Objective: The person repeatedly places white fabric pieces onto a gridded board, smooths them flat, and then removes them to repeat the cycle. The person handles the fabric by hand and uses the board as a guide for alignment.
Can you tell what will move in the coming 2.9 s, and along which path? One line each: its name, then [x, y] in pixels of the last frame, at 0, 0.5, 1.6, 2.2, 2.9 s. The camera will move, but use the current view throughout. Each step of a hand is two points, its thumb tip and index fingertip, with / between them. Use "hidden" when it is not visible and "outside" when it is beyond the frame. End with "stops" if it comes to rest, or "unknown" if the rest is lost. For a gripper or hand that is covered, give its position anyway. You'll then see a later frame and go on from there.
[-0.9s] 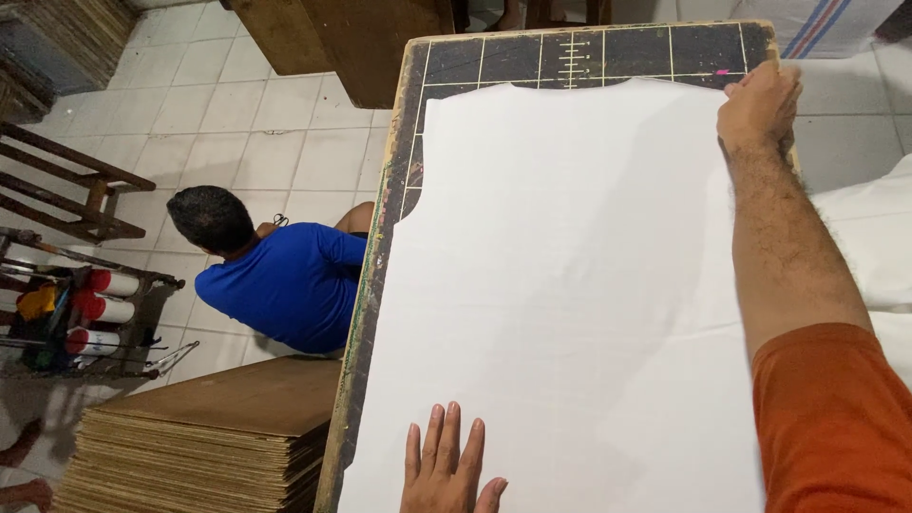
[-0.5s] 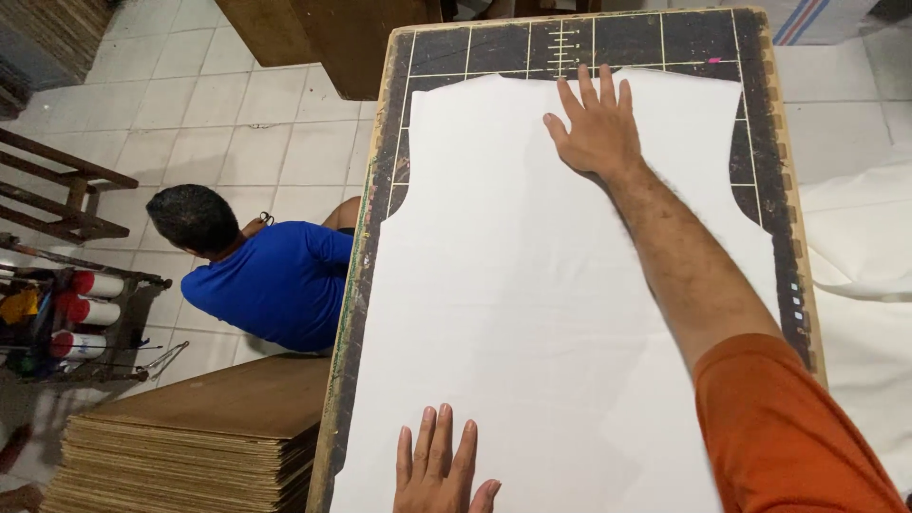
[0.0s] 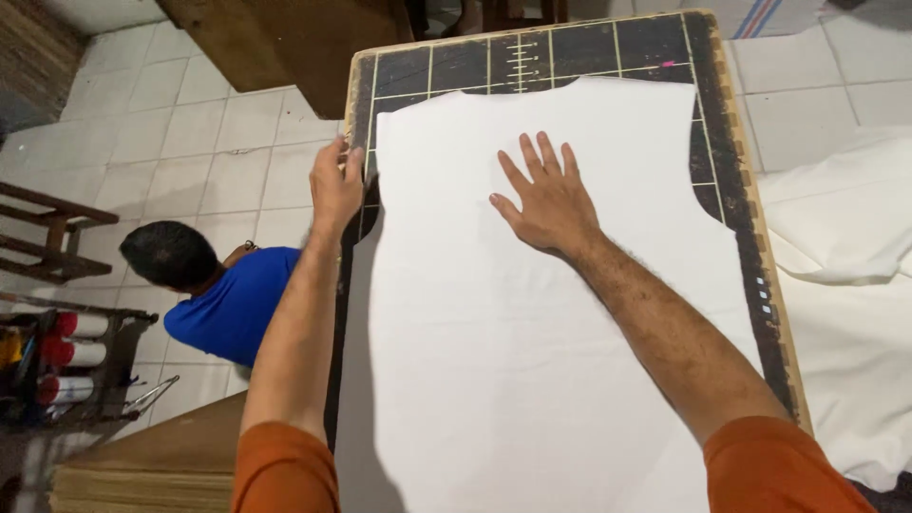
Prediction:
white shirt-shaped fabric piece: [549, 328] [545, 313] [552, 290] [516, 326] [522, 320]
left hand: [362, 152]/[346, 141] [370, 113]/[361, 101] [420, 328]/[383, 283] [601, 458]/[601, 384] [726, 329]/[721, 269]
right hand: [490, 196]/[501, 156] [497, 202]/[510, 161] [590, 386]/[604, 317] outside [763, 447]/[775, 449]

